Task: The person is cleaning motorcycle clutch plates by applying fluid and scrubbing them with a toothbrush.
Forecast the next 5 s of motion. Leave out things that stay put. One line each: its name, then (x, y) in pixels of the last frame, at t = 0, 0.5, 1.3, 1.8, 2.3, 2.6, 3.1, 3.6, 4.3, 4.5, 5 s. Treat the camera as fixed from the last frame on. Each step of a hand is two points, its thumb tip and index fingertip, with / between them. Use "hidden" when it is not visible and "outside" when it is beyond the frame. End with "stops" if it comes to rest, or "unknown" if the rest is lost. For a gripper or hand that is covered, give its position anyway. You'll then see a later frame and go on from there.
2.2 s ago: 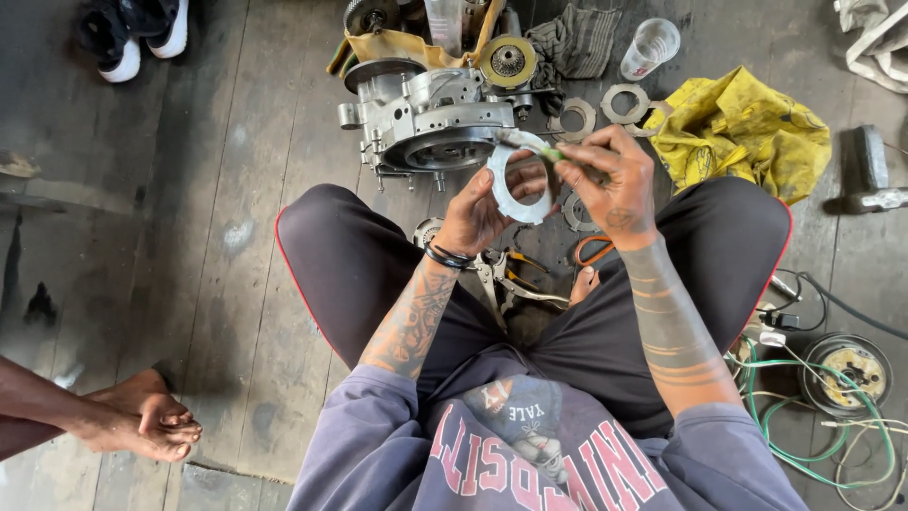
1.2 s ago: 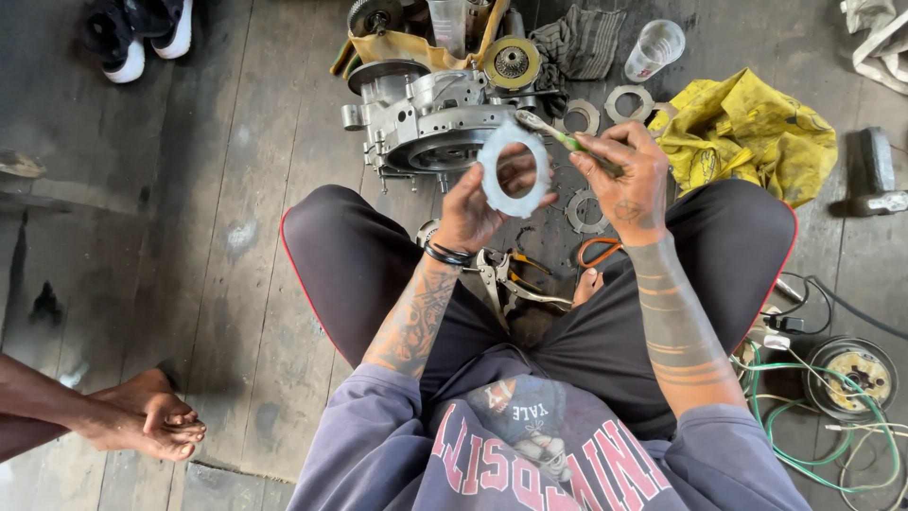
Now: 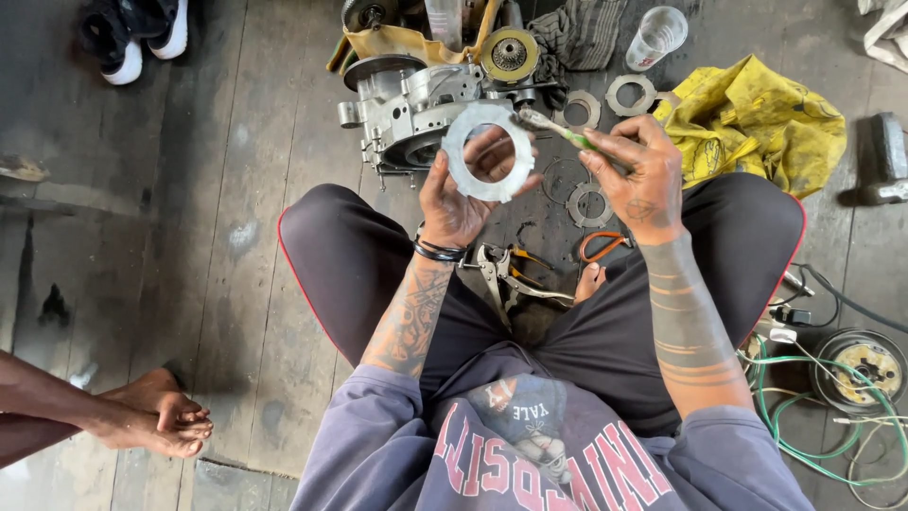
silver ring-shaped clutch plate: (488, 152) (491, 152) (552, 161) (544, 181) (507, 156) (511, 161) (503, 160) (499, 160) (512, 171) stops
green and white toothbrush: (576, 139) (584, 150) (618, 134) (601, 138) (588, 137) (587, 134) (575, 147) (599, 154) (594, 169) (621, 143) (609, 150)
left hand: (436, 151)/(500, 125) (463, 146)/(476, 119) (509, 185)/(527, 136) (518, 221)/(551, 148) (482, 195)/(508, 115) (475, 192)/(512, 124) (449, 177)/(507, 124) (442, 163)/(515, 127) (454, 154)/(534, 149) (464, 152)/(541, 152) (464, 157)/(539, 159)
right hand: (580, 152)/(583, 134) (558, 182)/(561, 150) (593, 149)/(591, 150) (575, 162)/(576, 164) (591, 152)/(574, 140) (601, 144)/(586, 120) (596, 154)/(579, 131) (607, 158)/(590, 139) (586, 164)/(594, 166) (611, 148)/(620, 146) (591, 149)/(603, 151)

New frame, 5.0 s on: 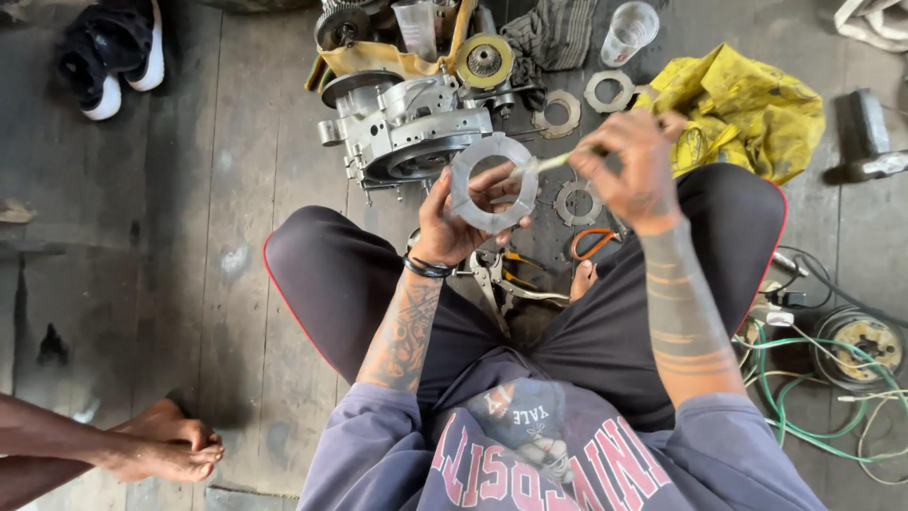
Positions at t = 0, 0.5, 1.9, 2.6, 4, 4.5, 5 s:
silver ring-shaped clutch plate: (494, 183) (491, 186) (493, 186) (501, 193) (492, 200) (514, 201) (512, 200)
green and white toothbrush: (579, 153) (568, 167) (560, 171) (582, 149) (585, 162) (564, 160) (570, 149)
left hand: (439, 170)/(514, 166) (436, 171)/(513, 166) (444, 168)/(516, 171) (451, 174)/(521, 177) (439, 188)/(518, 182) (461, 194)/(532, 180) (460, 189)/(533, 178)

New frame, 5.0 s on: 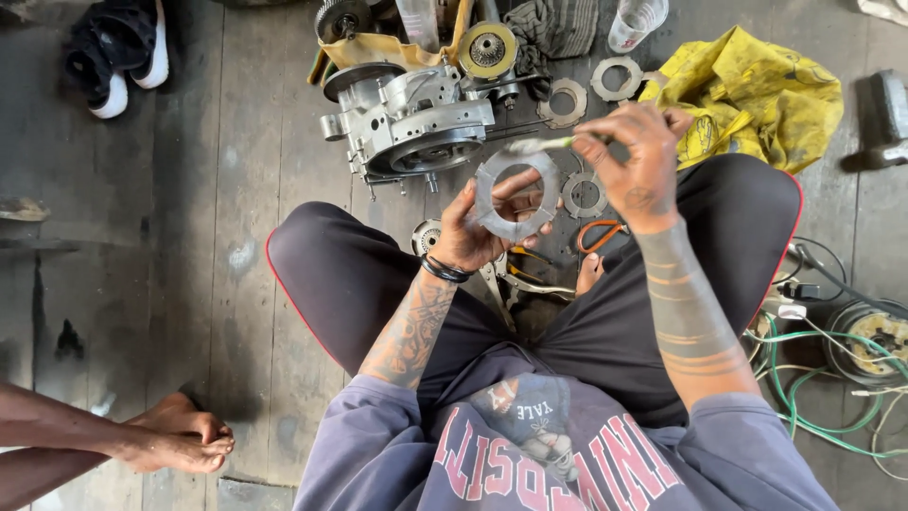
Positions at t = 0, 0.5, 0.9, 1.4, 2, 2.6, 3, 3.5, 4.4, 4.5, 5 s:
silver ring-shaped clutch plate: (516, 193) (524, 189) (522, 186) (521, 180) (529, 178) (525, 179) (527, 180) (527, 184) (509, 166) (500, 161) (488, 153)
green and white toothbrush: (576, 141) (573, 139) (558, 153) (556, 155) (553, 165) (560, 154) (577, 129) (559, 147) (544, 179) (545, 181) (557, 165)
left hand: (463, 182)/(538, 170) (479, 172)/(544, 174) (474, 171)/(539, 173) (481, 166)/(541, 174) (488, 162)/(540, 177) (486, 166)/(547, 173) (485, 171)/(547, 168) (483, 178)/(548, 166) (469, 162)/(522, 150) (457, 155)/(514, 143) (444, 150)/(501, 137)
right hand: (569, 133)/(573, 129) (559, 144)/(567, 139) (549, 153)/(559, 145) (536, 166)/(553, 160) (541, 169)/(568, 160) (553, 154)/(577, 151) (567, 134)/(588, 136) (554, 140)/(580, 139) (538, 180)/(557, 171) (539, 181)/(559, 172) (548, 164)/(569, 156)

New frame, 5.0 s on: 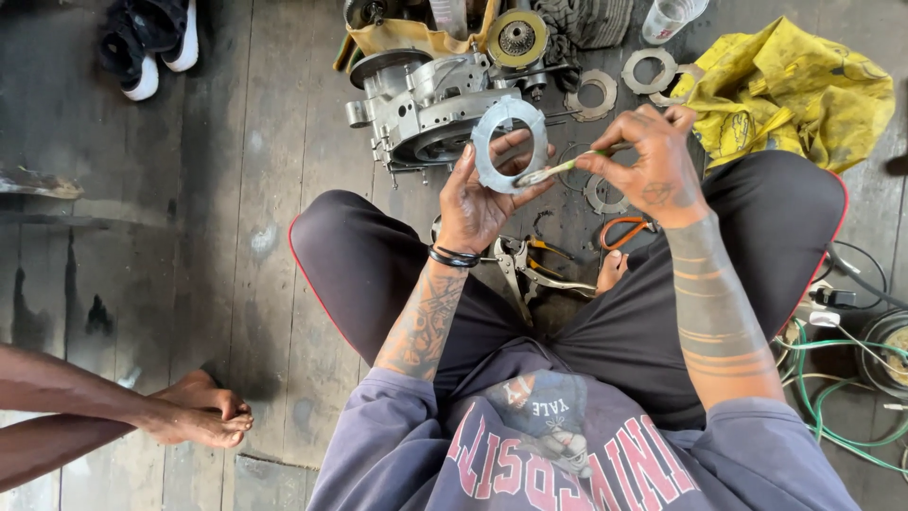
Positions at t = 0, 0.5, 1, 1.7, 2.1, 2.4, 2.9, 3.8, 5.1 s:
silver ring-shaped clutch plate: (509, 145) (515, 149) (501, 145) (501, 142) (503, 144) (510, 148) (516, 156) (532, 168) (543, 175)
green and white toothbrush: (582, 159) (580, 160) (583, 150) (591, 144) (612, 136) (610, 135) (610, 137) (616, 125) (601, 130)
left hand: (464, 141)/(524, 129) (467, 142)/(533, 132) (451, 144)/(519, 125) (451, 146)/(521, 123) (458, 147)/(523, 125) (464, 148)/(527, 132) (466, 148)/(534, 137) (487, 156)/(553, 151) (498, 158)/(565, 158)
right hand: (572, 157)/(594, 150) (572, 159)/(591, 151) (572, 146)/(596, 142) (576, 145)/(602, 141) (590, 139)/(620, 138) (591, 139)/(620, 137) (593, 136)/(627, 132) (600, 127)/(631, 128) (593, 128)/(623, 130)

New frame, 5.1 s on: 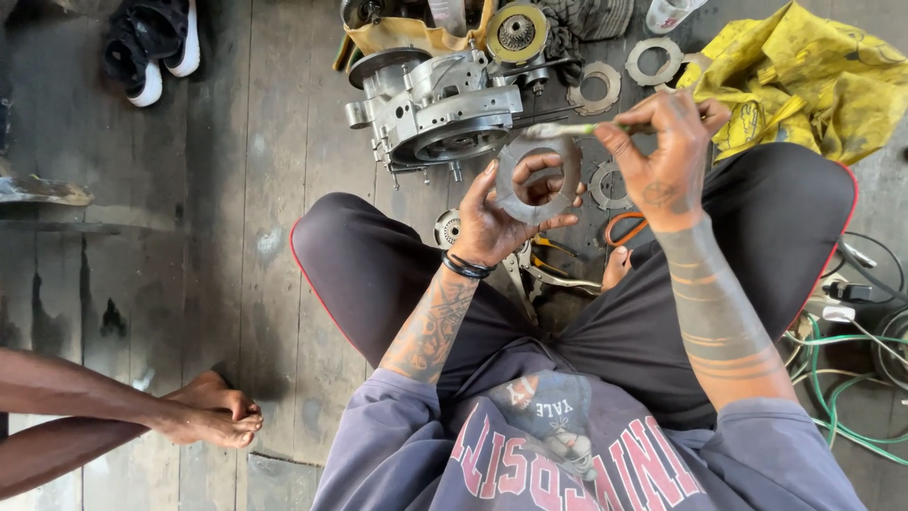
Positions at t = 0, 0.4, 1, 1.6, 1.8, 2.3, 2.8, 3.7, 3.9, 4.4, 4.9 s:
silver ring-shaped clutch plate: (538, 177) (537, 175) (540, 173) (516, 155) (505, 153) (492, 153) (489, 153) (501, 153) (507, 159) (515, 166) (517, 169)
green and white toothbrush: (596, 129) (574, 148) (557, 179) (572, 174) (567, 176) (595, 147) (595, 149) (603, 143) (600, 148) (623, 127) (624, 127)
left hand: (491, 161)/(560, 159) (489, 160)/(557, 157) (488, 152)/(557, 155) (462, 145)/(533, 145) (458, 145)/(524, 143) (443, 151)/(510, 139) (432, 151)/(506, 136) (451, 154)/(524, 144) (457, 155)/(530, 148) (466, 159)/(539, 154) (470, 160)/(538, 162)
right hand: (587, 128)/(618, 129) (571, 136)/(602, 136) (548, 177)/(578, 165) (563, 174)/(590, 165) (562, 177)/(590, 165) (578, 154)/(611, 146) (581, 150)/(611, 147) (587, 145)/(618, 142) (589, 143)/(619, 143) (610, 129)/(645, 127) (610, 133)/(647, 128)

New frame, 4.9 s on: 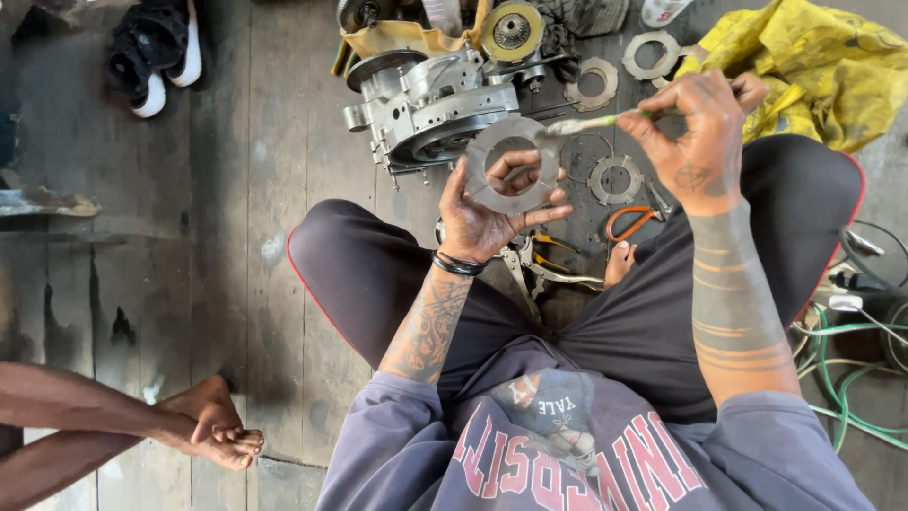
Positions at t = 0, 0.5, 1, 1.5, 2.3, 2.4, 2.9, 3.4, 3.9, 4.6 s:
silver ring-shaped clutch plate: (512, 166) (512, 166) (514, 162) (514, 167) (535, 183) (536, 183) (539, 180) (546, 181) (546, 178) (545, 172)
green and white toothbrush: (619, 119) (626, 120) (626, 117) (603, 141) (609, 133) (623, 120) (585, 147) (580, 149) (585, 137) (571, 159)
left hand: (465, 159)/(533, 159) (462, 158)/(536, 160) (463, 156)/(535, 158) (465, 158)/(535, 158) (491, 164)/(560, 178) (491, 164)/(560, 176) (489, 163)/(560, 173) (499, 164)/(564, 174) (503, 161)/(564, 173) (495, 155)/(558, 163)
right hand: (604, 126)/(642, 120) (615, 115)/(651, 120) (615, 121)/(644, 119) (600, 136)/(628, 135) (599, 133)/(634, 130) (608, 126)/(644, 122) (572, 141)/(604, 136) (572, 139)/(603, 135) (578, 139)/(608, 135) (556, 157)/(582, 151)

